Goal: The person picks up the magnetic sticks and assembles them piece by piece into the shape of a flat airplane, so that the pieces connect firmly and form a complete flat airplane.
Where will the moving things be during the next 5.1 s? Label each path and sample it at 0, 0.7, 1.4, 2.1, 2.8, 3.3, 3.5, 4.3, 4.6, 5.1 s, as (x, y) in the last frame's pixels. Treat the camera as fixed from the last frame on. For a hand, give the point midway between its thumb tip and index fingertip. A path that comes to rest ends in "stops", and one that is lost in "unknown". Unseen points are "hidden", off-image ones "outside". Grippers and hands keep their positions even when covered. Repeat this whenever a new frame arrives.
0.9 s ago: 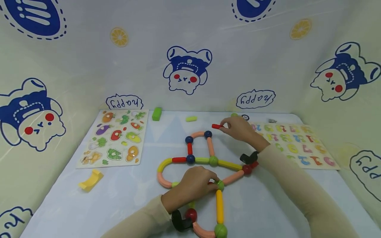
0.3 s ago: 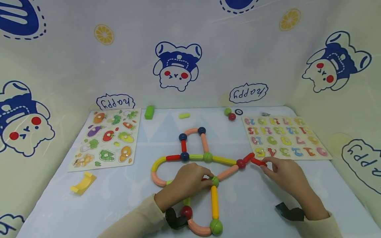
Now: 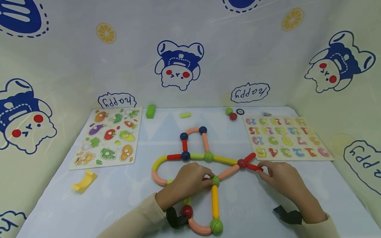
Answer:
short red magnetic stick: (254, 167) (253, 167) (250, 165) (245, 164) stops
red magnetic ball: (233, 116) (233, 116) (233, 116) (233, 116) (232, 116) (246, 135) (250, 146) stops
magnetic stick airplane assembly: (209, 157) (209, 156) (205, 156) (201, 154) stops
left hand: (214, 182) (215, 183) (212, 183) (208, 180) (211, 183) (211, 181) (218, 166) (234, 161) stops
right hand: (258, 172) (257, 171) (252, 170) (248, 150) (232, 118) (245, 135) (250, 147) (248, 148) (248, 147) (241, 120)

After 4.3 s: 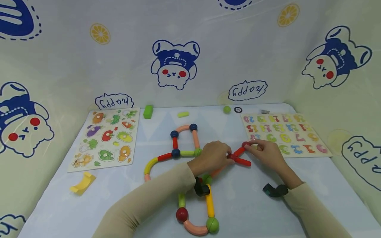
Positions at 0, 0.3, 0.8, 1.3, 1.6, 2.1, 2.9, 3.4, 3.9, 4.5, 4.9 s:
green magnetic ball: (227, 110) (227, 110) (227, 110) (226, 109) (232, 111) (258, 149) (256, 166) stops
left hand: (232, 160) (232, 160) (232, 161) (233, 161) (232, 161) (232, 161) (232, 161) (196, 154) (168, 186) stops
right hand: (246, 146) (246, 146) (238, 119) (226, 109) (231, 112) (257, 150) (254, 168) (253, 167) (233, 142) (184, 114) (190, 117)

